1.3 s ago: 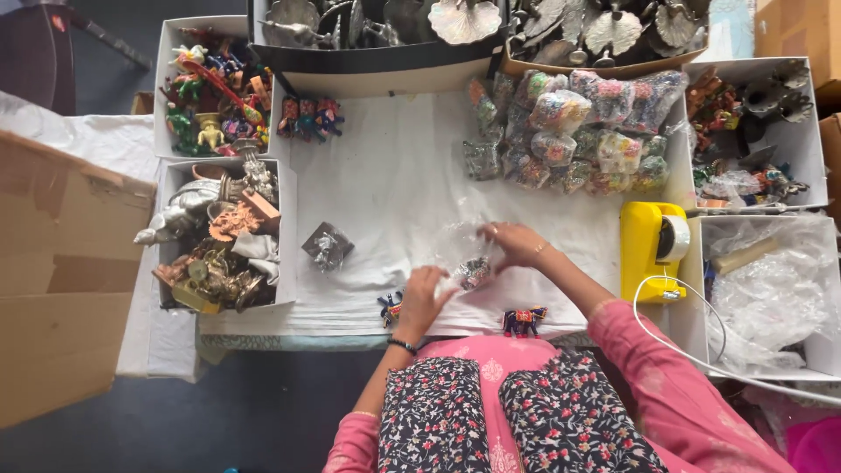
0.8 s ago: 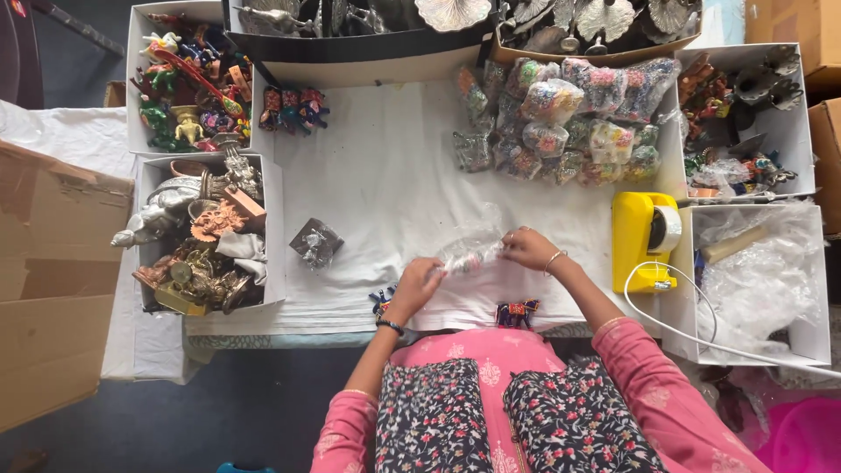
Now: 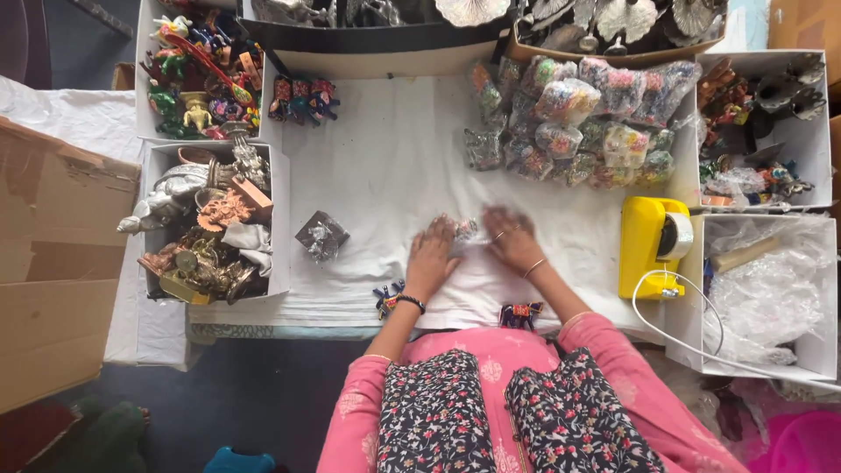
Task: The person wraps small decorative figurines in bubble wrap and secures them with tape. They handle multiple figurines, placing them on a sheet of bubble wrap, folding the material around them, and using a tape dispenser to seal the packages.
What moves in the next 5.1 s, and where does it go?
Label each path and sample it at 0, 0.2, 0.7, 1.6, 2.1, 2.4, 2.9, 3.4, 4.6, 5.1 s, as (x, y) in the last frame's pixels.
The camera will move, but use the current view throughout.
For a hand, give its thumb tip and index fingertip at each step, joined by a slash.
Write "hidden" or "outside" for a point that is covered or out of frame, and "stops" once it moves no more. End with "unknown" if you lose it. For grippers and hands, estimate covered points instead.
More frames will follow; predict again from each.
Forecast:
small figurine in bubble wrap: (467, 230) (479, 228) (482, 219) (479, 229) (476, 245) (469, 245) (466, 243) (466, 244) (470, 241) (479, 240)
left hand: (461, 259)/(448, 219) (464, 257)/(449, 214) (475, 231)/(482, 224) (480, 244)/(483, 230) (477, 246)/(481, 232) (474, 247)/(472, 230) (475, 247)/(473, 231) (467, 249)/(472, 228) (473, 241)/(470, 222) (469, 250)/(480, 238)
right hand: (486, 245)/(485, 210) (504, 238)/(519, 200) (506, 222)/(502, 212) (493, 213)/(494, 203) (484, 236)/(479, 226) (491, 250)/(485, 240) (484, 242)/(480, 223) (481, 249)/(476, 240) (483, 255)/(478, 240) (484, 250)/(484, 238)

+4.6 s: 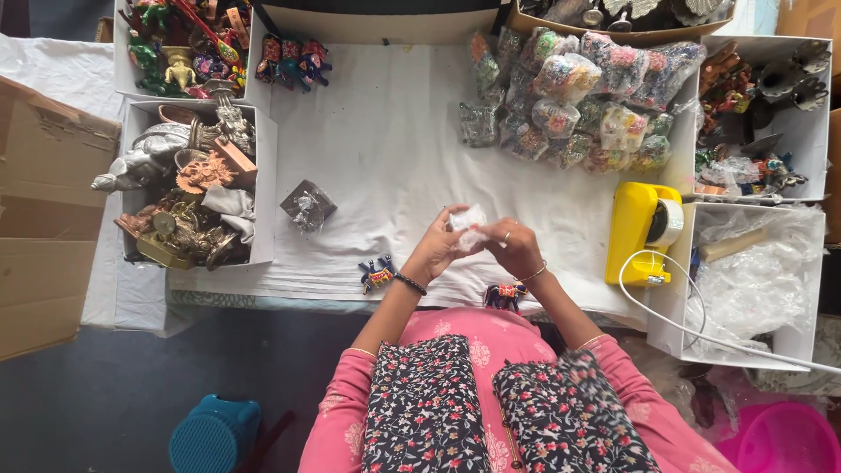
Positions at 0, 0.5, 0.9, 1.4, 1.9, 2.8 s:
small figurine in bubble wrap: (468, 227) (477, 228) (476, 227) (475, 218) (476, 212) (470, 217)
left hand: (471, 228)/(468, 208) (467, 237)/(478, 225) (485, 244)/(482, 231) (480, 225)/(474, 224) (479, 232)/(477, 218) (468, 227)/(473, 220)
right hand: (480, 242)/(476, 227) (482, 238)/(482, 225) (482, 229)/(489, 223) (655, 248)/(657, 239) (678, 273)/(677, 275) (663, 297)/(690, 301)

